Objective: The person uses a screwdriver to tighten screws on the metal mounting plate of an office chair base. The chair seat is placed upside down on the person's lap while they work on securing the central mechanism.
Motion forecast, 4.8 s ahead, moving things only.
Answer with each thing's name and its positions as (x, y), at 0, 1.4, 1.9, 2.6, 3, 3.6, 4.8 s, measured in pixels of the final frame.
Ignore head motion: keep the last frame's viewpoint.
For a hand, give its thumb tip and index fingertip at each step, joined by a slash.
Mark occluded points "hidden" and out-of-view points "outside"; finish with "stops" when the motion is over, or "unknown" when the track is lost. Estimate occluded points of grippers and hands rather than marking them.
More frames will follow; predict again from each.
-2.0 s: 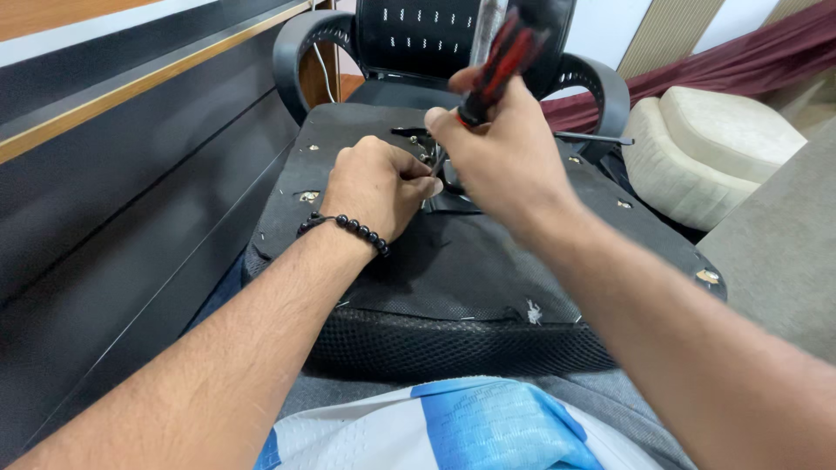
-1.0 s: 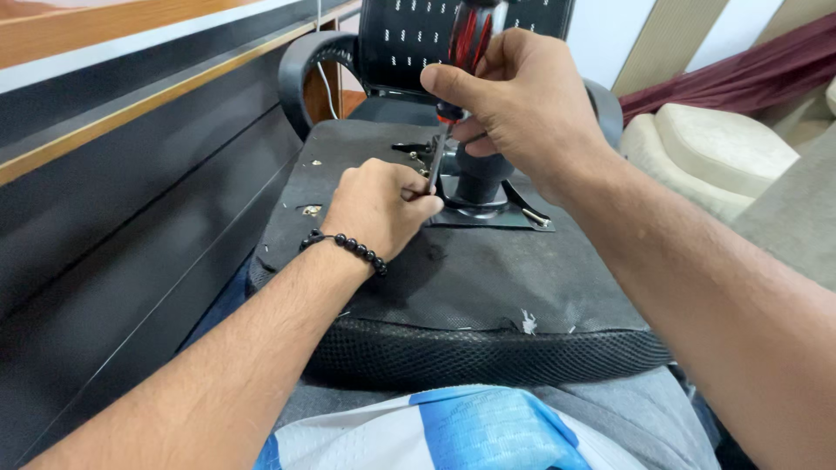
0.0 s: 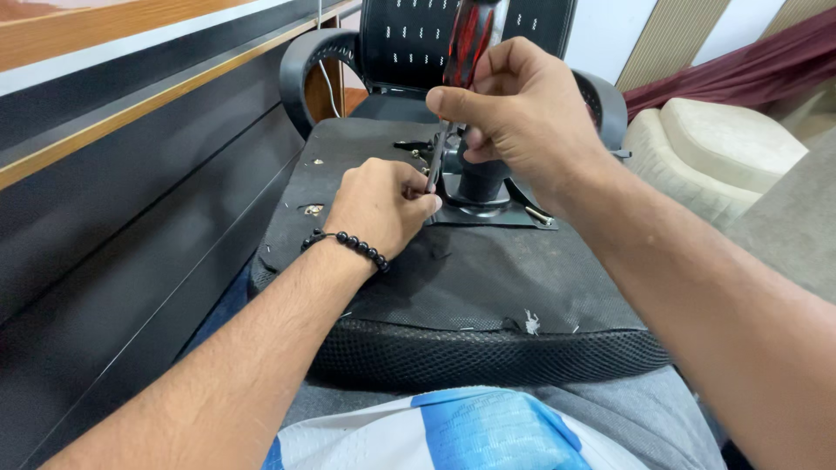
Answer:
left hand: (434, 202)/(426, 191) (432, 199)/(422, 200) (437, 197)/(429, 194) (439, 194)/(428, 193) (437, 179)/(425, 187) stops
right hand: (436, 99)/(463, 82) (458, 41)/(455, 38) (447, 35)/outside (429, 43)/outside (434, 34)/(453, 26) (436, 41)/(474, 27) (440, 16)/(466, 25)

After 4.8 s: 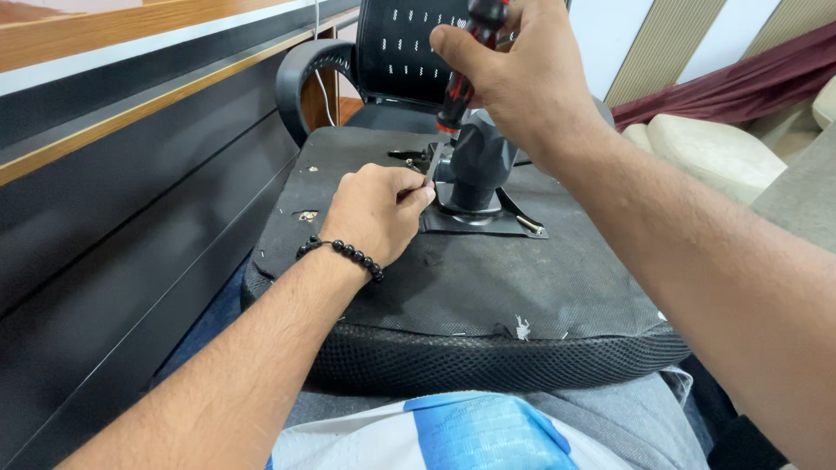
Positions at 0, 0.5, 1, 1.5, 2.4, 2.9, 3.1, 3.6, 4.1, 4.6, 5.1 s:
red and black screwdriver: (455, 107) (445, 108) (436, 111) (430, 112) (421, 113) (445, 111) (429, 112) (433, 120) (437, 114) stops
right hand: (436, 32)/(461, 41) (437, 29)/(452, 18) (423, 19)/(441, 9) (427, 41)/(450, 3) (416, 42)/(434, 19) (434, 48)/(452, 40) (422, 43)/(417, 29) (428, 43)/(436, 37) (443, 53)/(444, 33) (454, 48)/(449, 32) (456, 31)/(446, 33)

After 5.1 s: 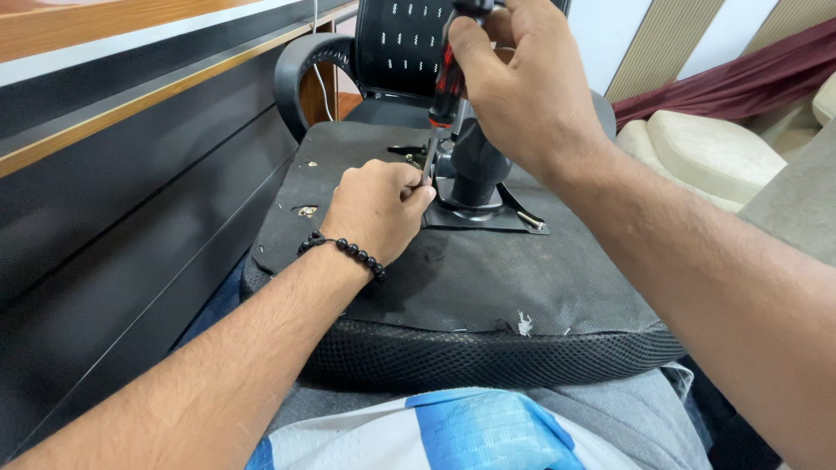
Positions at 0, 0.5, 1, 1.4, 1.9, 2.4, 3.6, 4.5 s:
left hand: (430, 188)/(425, 191) (424, 203)/(423, 185) (426, 207)/(423, 189) (423, 205)/(424, 192) (423, 204)/(423, 188) (425, 205)/(424, 190) (420, 196)/(427, 188) (420, 197)/(426, 189)
right hand: (461, 21)/(449, 23) (456, 25)/(458, 51) outside/(484, 52) (460, 2)/(461, 30) (433, 68)/(449, 22) (429, 49)/(447, 43) (437, 40)/(492, 6) (421, 51)/outside

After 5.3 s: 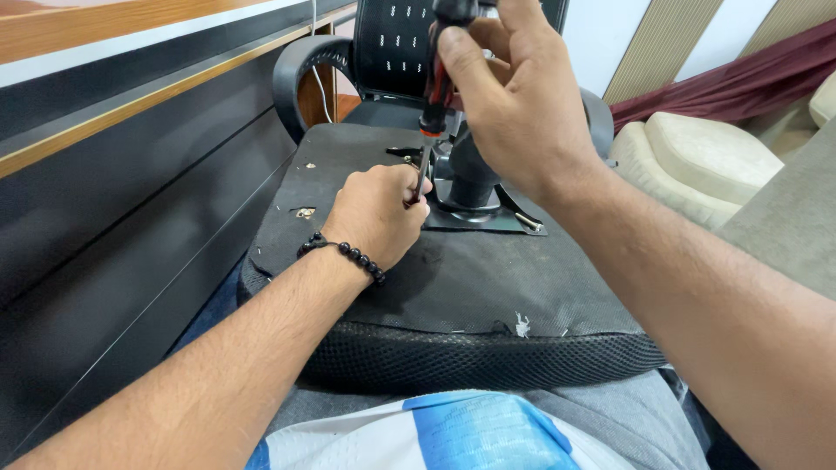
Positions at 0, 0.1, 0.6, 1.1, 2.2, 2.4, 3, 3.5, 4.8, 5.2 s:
right hand: (444, 32)/outside (424, 43)/outside (445, 19)/(473, 3) (447, 42)/(447, 3) (455, 41)/outside (439, 49)/(487, 1) (449, 42)/(489, 6) (450, 53)/(498, 10) (457, 35)/outside (440, 36)/(481, 9)

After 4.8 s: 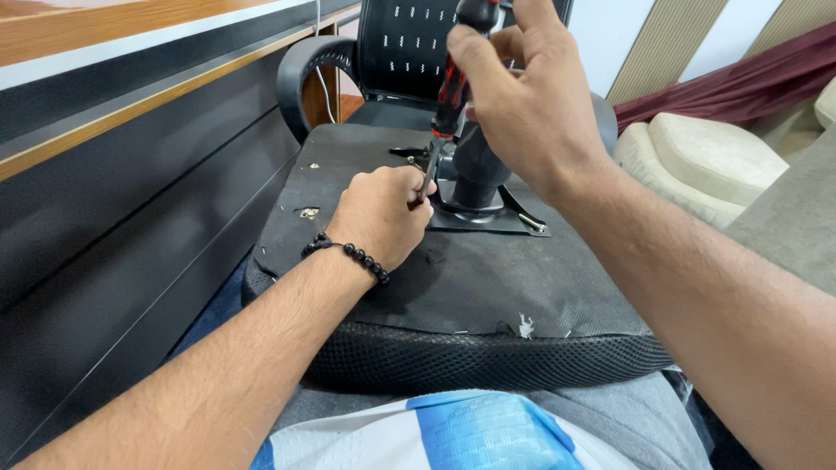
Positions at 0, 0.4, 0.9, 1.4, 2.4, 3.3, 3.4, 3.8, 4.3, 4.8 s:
right hand: (461, 37)/outside (444, 38)/(486, 11) (445, 37)/(475, 18) (440, 47)/(467, 39) (451, 60)/(495, 18) (444, 52)/(493, 11) (458, 55)/(508, 9) (425, 50)/(467, 26) (455, 44)/(478, 22) (465, 38)/(472, 16)

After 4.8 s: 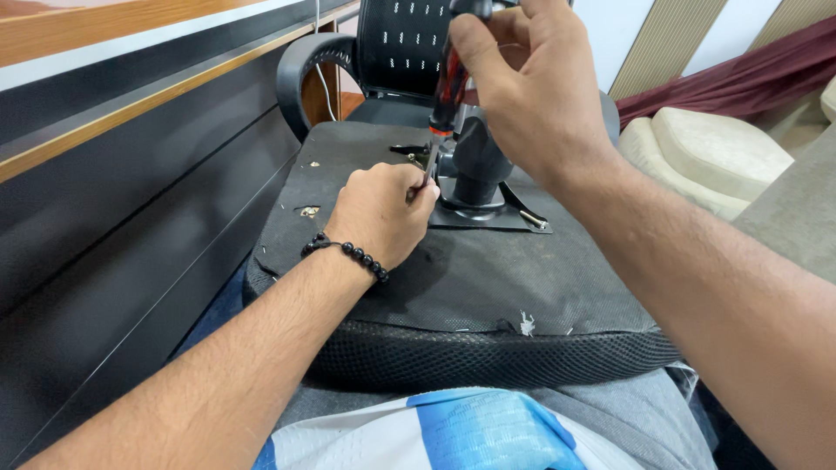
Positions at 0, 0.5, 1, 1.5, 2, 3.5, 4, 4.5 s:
right hand: (463, 34)/(469, 11) (450, 28)/outside (453, 47)/outside (467, 48)/outside (435, 50)/(463, 19) (456, 40)/(459, 9) (455, 49)/(485, 4) (437, 60)/outside

